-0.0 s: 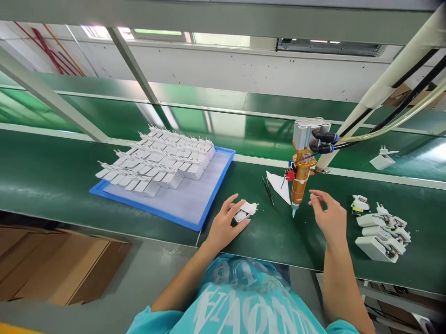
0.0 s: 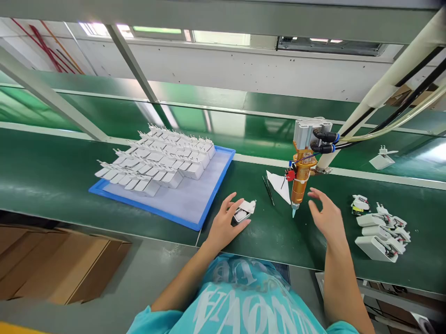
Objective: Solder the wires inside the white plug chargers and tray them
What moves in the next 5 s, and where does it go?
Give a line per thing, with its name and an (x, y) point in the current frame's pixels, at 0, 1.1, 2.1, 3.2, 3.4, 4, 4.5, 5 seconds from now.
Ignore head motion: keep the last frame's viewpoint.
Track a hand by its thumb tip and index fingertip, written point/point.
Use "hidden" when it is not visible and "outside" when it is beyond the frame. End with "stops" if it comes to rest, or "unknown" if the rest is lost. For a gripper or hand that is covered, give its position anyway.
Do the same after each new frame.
white plug charger: (244, 211) (232, 220) (236, 219) (241, 219) (233, 207) (240, 213) (240, 207) (240, 212)
hanging amber glue dispenser: (302, 168) (242, 163) (241, 164) (234, 163) (242, 161) (283, 148) (286, 152) (285, 152)
left hand: (246, 219)/(244, 204) (238, 221)/(235, 209) (240, 221)/(238, 212) (248, 219)/(240, 211) (237, 212)/(230, 206) (244, 219)/(240, 211) (247, 208)/(247, 200) (244, 212)/(248, 199)
right hand: (309, 197)/(311, 189) (216, 184)/(236, 183) (221, 186)/(236, 186) (216, 189)/(231, 184) (229, 186)/(240, 177) (260, 171)/(267, 168) (265, 170)/(270, 169) (266, 170)/(270, 170)

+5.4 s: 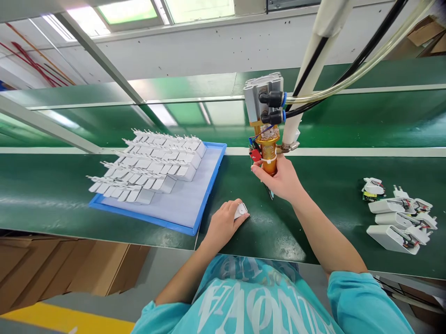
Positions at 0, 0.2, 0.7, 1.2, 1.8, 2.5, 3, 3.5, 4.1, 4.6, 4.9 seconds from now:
white plug charger: (240, 211) (241, 210) (219, 201) (179, 181) hidden hidden hidden hidden hidden hidden hidden
white plug charger: (304, 138) (304, 138) (304, 138) (304, 138) (304, 138) (252, 150) (254, 183) (250, 187) (238, 202) (223, 216) (220, 218)
hanging amber glue dispenser: (268, 147) (269, 147) (273, 145) (275, 143) (293, 140) (292, 140) (286, 142) (286, 142) (275, 135) (224, 160) (222, 160)
left hand: (245, 213)/(242, 203) (244, 215)/(244, 202) (215, 191)/(225, 190) (185, 183)/(175, 176) (217, 167)/(205, 147) (252, 158)/(248, 142) (258, 194)/(254, 170) (241, 178)/(241, 174) (249, 205)/(242, 195) (236, 217)/(230, 206) (234, 219)/(229, 208)
right hand: (252, 167)/(258, 166) (253, 166)/(259, 164) (255, 165)/(261, 163) (255, 163)/(261, 163) (277, 163)/(277, 161) (282, 165)/(288, 167) (276, 166)/(278, 165) (274, 166)/(276, 165) (258, 165)/(261, 157) (200, 187)/(216, 179) (197, 189)/(214, 185)

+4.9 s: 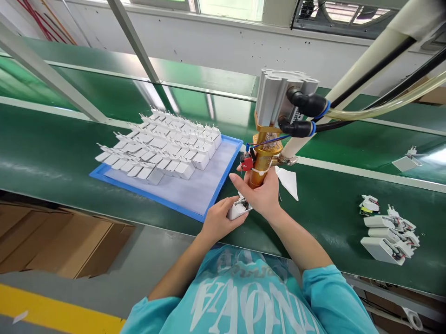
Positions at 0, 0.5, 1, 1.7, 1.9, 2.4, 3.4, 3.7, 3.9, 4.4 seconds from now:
white plug charger: (238, 209) (241, 209) (240, 209) (247, 215) (247, 213) (248, 210) (254, 204) (259, 199) (258, 197) (247, 186)
hanging amber glue dispenser: (265, 153) (265, 157) (265, 157) (261, 161) (262, 159) (266, 156) (329, 152) stops
black tweezers: (276, 185) (276, 185) (276, 185) (276, 185) (276, 185) (276, 185) (276, 185) (276, 185) (274, 181) (257, 193)
left hand: (245, 212)/(241, 202) (247, 212)/(243, 202) (246, 212)/(243, 203) (258, 216)/(251, 206) (257, 216)/(249, 210) (254, 214)/(248, 206) (253, 203)/(249, 201) (256, 201)/(250, 199) (255, 205)/(250, 199) (246, 198)/(239, 187)
right hand: (230, 176)/(244, 176) (238, 177)/(253, 188) (233, 178)/(248, 183) (230, 183)/(244, 192) (234, 182)/(247, 194) (236, 179)/(247, 185) (300, 192)/(305, 176) (275, 192)/(267, 185) (276, 198)/(265, 186) (265, 202)/(254, 198)

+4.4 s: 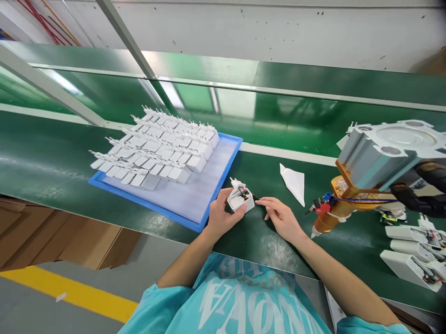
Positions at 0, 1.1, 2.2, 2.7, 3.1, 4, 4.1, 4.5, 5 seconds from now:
white plug charger: (240, 199) (249, 205) (252, 207) (243, 203) (252, 212) (244, 210) (245, 210) (241, 204) (235, 180)
black tweezers: (256, 199) (277, 234) (275, 239) (270, 197) (260, 189) stops
left hand: (244, 205)/(237, 193) (253, 213)/(250, 200) (256, 217)/(253, 201) (248, 211)/(241, 195) (255, 213)/(251, 202) (250, 208)/(244, 196) (251, 209)/(245, 197) (250, 206)/(242, 191) (167, 208)/(153, 195)
right hand: (267, 207)/(255, 203) (275, 235)/(272, 232) (272, 240)/(265, 234) (275, 206)/(262, 196) (255, 211)/(257, 201) (253, 210)/(250, 203) (253, 210)/(251, 203) (245, 201)/(242, 194) (240, 175)/(222, 175)

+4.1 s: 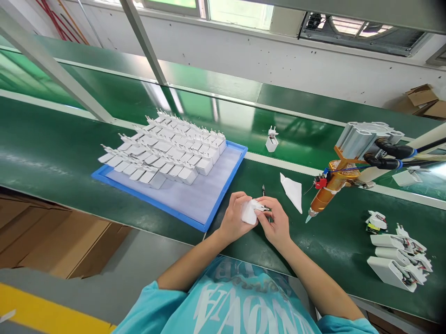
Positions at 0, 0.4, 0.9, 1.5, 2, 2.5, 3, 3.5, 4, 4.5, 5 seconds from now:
white plug charger: (252, 212) (247, 206) (244, 183) (197, 176) (195, 176) (195, 176) hidden hidden hidden hidden hidden
white plug charger: (272, 142) (272, 142) (272, 142) (272, 142) (236, 132) (204, 173) (257, 215) (276, 220) (259, 216) (251, 213) (248, 216)
hanging amber glue dispenser: (337, 181) (337, 181) (337, 181) (337, 181) (337, 181) (337, 181) (337, 181) (337, 181) (340, 173) (280, 160) (273, 168)
left hand: (255, 212)/(251, 200) (254, 209)/(248, 194) (176, 207)/(163, 193) (202, 195)/(205, 189) (204, 192)/(206, 187) (210, 199)/(210, 179) (246, 212)/(258, 196) (259, 222)/(267, 204) (259, 220)/(258, 205) (250, 217)/(248, 205) (250, 219)/(248, 209)
right hand: (257, 212)/(256, 205) (250, 203)/(246, 197) (248, 179)/(230, 178) (200, 176)/(202, 172) (241, 132)/(247, 127) (227, 175)/(226, 162) (255, 223)/(256, 198) (264, 224)/(276, 206) (323, 199)/(334, 181) (247, 176)/(262, 176) (242, 185)/(257, 186)

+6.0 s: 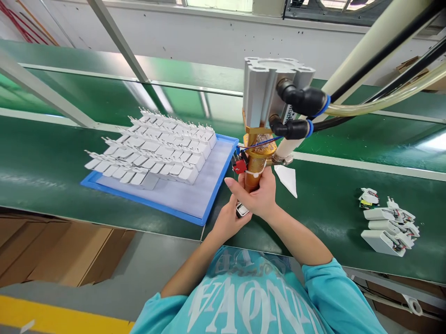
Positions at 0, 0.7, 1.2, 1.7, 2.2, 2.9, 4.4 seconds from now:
white plug charger: (242, 210) (245, 213) (242, 201) (242, 212) (246, 206) stops
hanging amber glue dispenser: (259, 155) (255, 158) (266, 154) (322, 148) (324, 164) stops
right hand: (226, 180)/(246, 180) (231, 182)/(241, 187) (244, 178)/(250, 178) (296, 168)/(309, 155) (311, 208)/(344, 206) (255, 214)/(246, 206) (249, 207)/(248, 197)

